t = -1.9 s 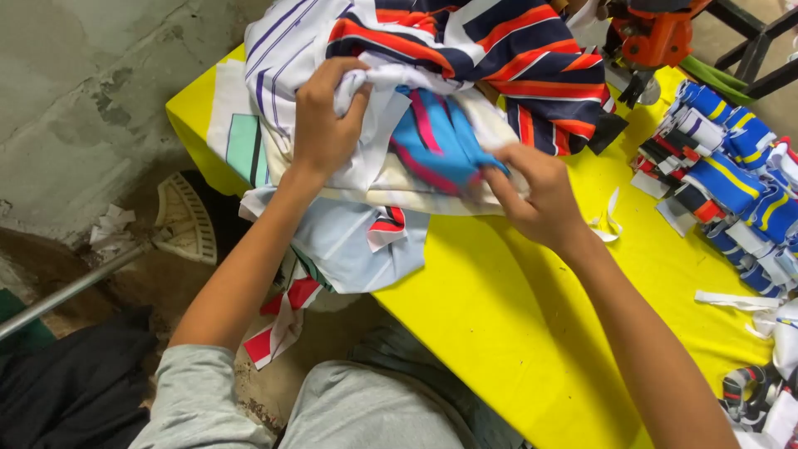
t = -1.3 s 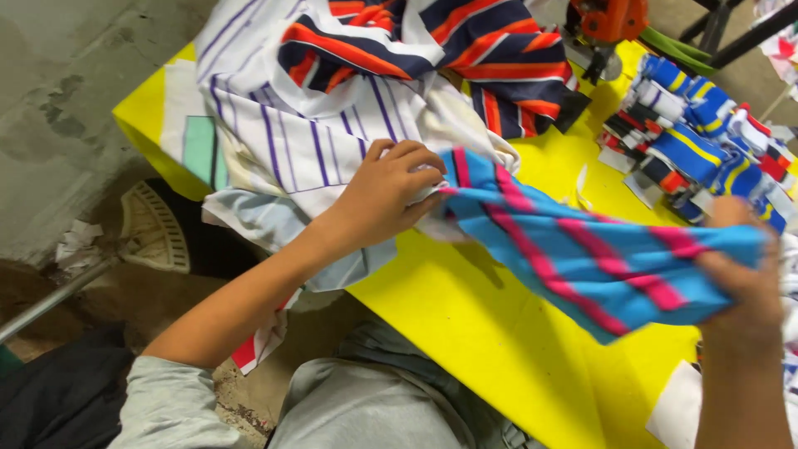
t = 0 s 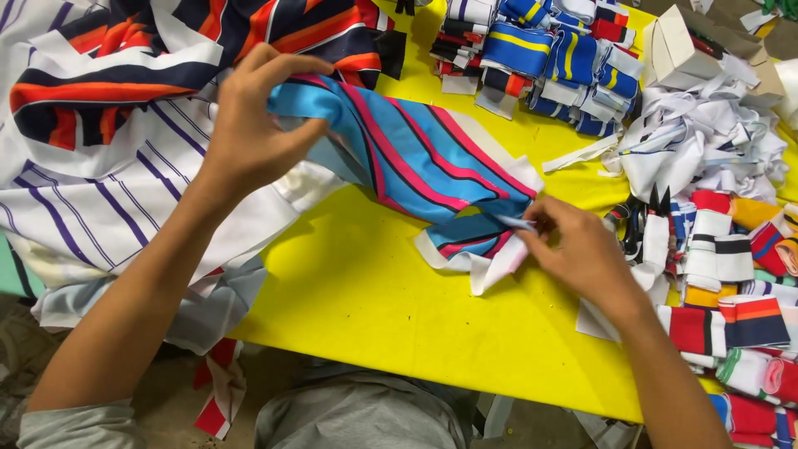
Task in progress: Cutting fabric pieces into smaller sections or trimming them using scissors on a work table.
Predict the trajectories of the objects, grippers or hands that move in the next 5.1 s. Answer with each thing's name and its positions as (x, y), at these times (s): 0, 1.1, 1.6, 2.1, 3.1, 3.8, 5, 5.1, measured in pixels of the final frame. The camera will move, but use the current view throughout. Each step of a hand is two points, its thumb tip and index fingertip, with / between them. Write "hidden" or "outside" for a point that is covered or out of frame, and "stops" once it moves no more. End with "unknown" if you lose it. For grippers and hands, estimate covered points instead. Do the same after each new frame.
blue fabric with pink and black stripes: (418, 162) (433, 169) (435, 182) (438, 172) (422, 169) (389, 157) stops
black thread snips wrapped in white cloth: (656, 231) (656, 231) (656, 231) (656, 231) (656, 231) (674, 217) (498, 191) (509, 192)
left hand: (321, 116)/(330, 70) (437, 254)/(449, 228) (449, 236)/(448, 205) (433, 219)/(455, 194) (462, 278)/(486, 228) (460, 276)/(474, 233) (455, 294)/(482, 247) (458, 292)/(485, 245)
right hand: (518, 240)/(522, 230) (524, 269)/(530, 248) (530, 295)/(538, 288) (472, 280)/(478, 261) (576, 241)/(583, 235) (633, 214)/(668, 231) (459, 192)/(475, 192) (478, 191)/(483, 185)

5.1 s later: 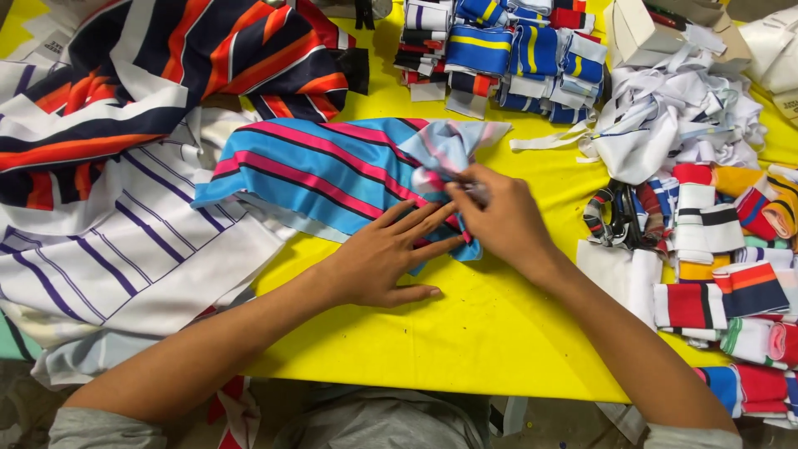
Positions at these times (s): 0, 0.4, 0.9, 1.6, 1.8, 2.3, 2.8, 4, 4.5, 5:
blue fabric with pink and black stripes: (349, 175) (390, 178) (386, 178) (410, 182) (409, 180) (400, 187) (445, 187) (453, 177) (468, 181) (470, 179)
black thread snips wrapped in white cloth: (471, 191) (584, 238) (550, 208) (505, 272) (498, 252) (553, 218) (638, 221) (548, 226) (542, 229) (536, 233)
left hand: (440, 296)/(462, 245) (439, 297)/(464, 248) (431, 269)/(446, 218) (441, 266)/(440, 264) (440, 262)/(440, 263) (415, 221)/(397, 237) (418, 148)/(409, 120) (441, 284)/(447, 250) (490, 306)/(488, 332) (467, 232)/(450, 178)
right hand: (446, 192)/(451, 185) (570, 234)/(591, 232) (530, 204)/(538, 199) (490, 247)/(511, 291) (485, 254)/(496, 281) (524, 211)/(537, 232) (605, 224)/(613, 234) (511, 224)/(532, 235) (509, 227)/(524, 236) (510, 239)/(524, 225)

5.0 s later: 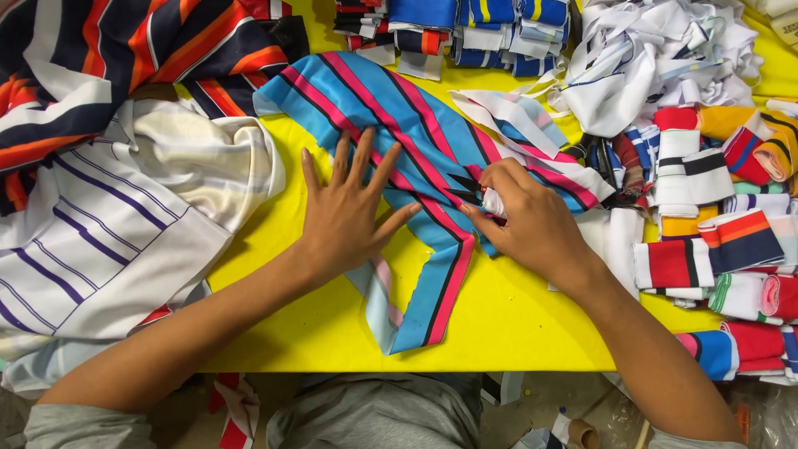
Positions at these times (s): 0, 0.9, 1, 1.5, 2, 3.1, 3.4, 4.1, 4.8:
blue fabric with pink and black stripes: (418, 147) (412, 162) (410, 160) (409, 143) (396, 147) stops
black thread snips wrapped in white cloth: (489, 200) (453, 233) (455, 229) (481, 214) (473, 198) (435, 243) (425, 236) (432, 244) (433, 245)
left hand: (418, 206)/(398, 149) (370, 202)/(340, 128) (381, 209)/(350, 189) (416, 233)/(392, 161) (407, 214)/(412, 176) (389, 224)/(376, 163) (387, 224)/(373, 165) (394, 225)/(377, 156) (396, 229)/(378, 157)
right hand: (467, 209)/(480, 192) (444, 238)/(437, 221) (441, 234)/(436, 219) (442, 209)/(441, 207) (452, 193)/(440, 198) (433, 224)/(419, 251) (425, 206)/(397, 233) (429, 221)/(420, 253) (425, 213)/(416, 248)

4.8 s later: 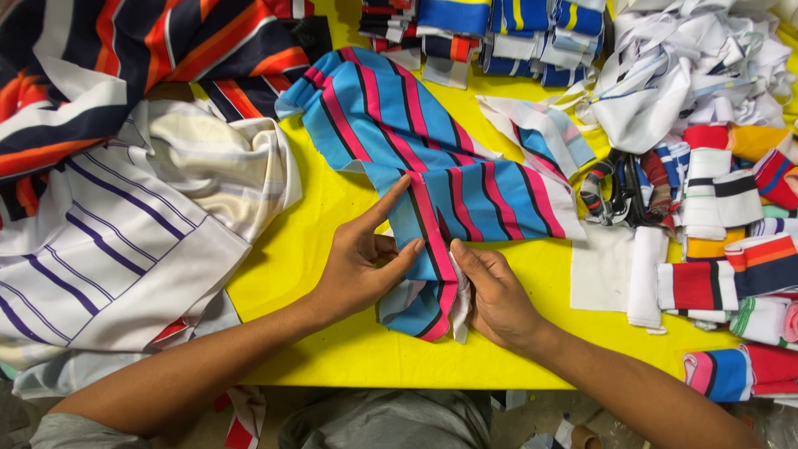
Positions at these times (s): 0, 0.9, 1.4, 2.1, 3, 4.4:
left hand: (421, 250)/(406, 176) (420, 255)/(403, 177) (423, 258)/(407, 180) (423, 263)/(410, 183) (429, 270)/(416, 188) (431, 278)/(427, 200)
right hand: (451, 234)/(441, 270) (448, 242)/(432, 275) (455, 246)/(438, 272) (459, 246)/(441, 276) (461, 248)/(447, 280) (465, 241)/(448, 269)

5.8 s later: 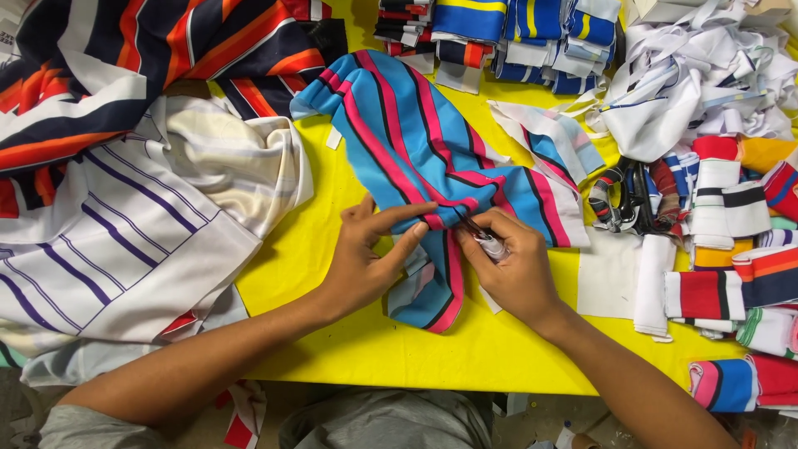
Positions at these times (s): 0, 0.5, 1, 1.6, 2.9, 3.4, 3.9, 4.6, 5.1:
black thread snips wrapped in white cloth: (489, 244) (496, 254) (481, 255) (472, 246) (487, 233) (449, 260) (481, 231) (473, 238) (459, 252)
left hand: (424, 230)/(439, 206) (414, 212)/(405, 161) (415, 217)/(398, 161) (417, 224)/(399, 164) (431, 233)/(434, 255) (433, 233)/(438, 246) (428, 229)/(436, 221) (424, 219)/(427, 221) (426, 231)/(429, 225)
right hand: (455, 231)/(456, 235) (464, 256)/(465, 268) (483, 241)/(469, 273) (480, 232)/(446, 251) (489, 228)/(462, 247) (455, 262)/(443, 300) (475, 237)/(444, 235) (470, 228)/(457, 264) (471, 241)/(434, 270)

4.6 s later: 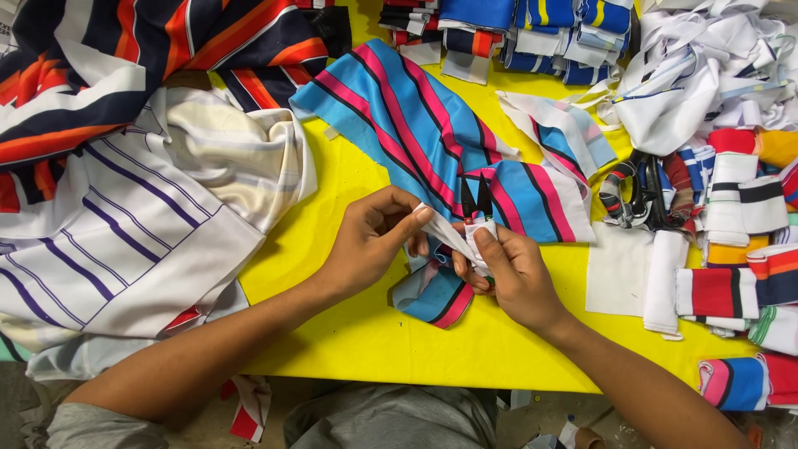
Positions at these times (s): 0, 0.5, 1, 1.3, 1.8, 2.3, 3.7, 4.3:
black thread snips wrapped in white cloth: (479, 234) (464, 249) (465, 241) (456, 241) (457, 244) (492, 226) (465, 267) (470, 252)
left hand: (429, 216)/(432, 217) (430, 228)/(434, 222) (452, 259)/(434, 240) (442, 234)/(449, 227) (431, 220)/(445, 198) (448, 243)/(404, 227) (391, 185)/(401, 163) (437, 220)/(419, 178)
right hand: (476, 225)/(462, 262) (476, 238)/(438, 268) (483, 248)/(445, 248) (474, 253)/(441, 241) (467, 249)/(433, 225) (500, 226)/(470, 203) (460, 248)/(454, 281) (478, 229)/(461, 271)

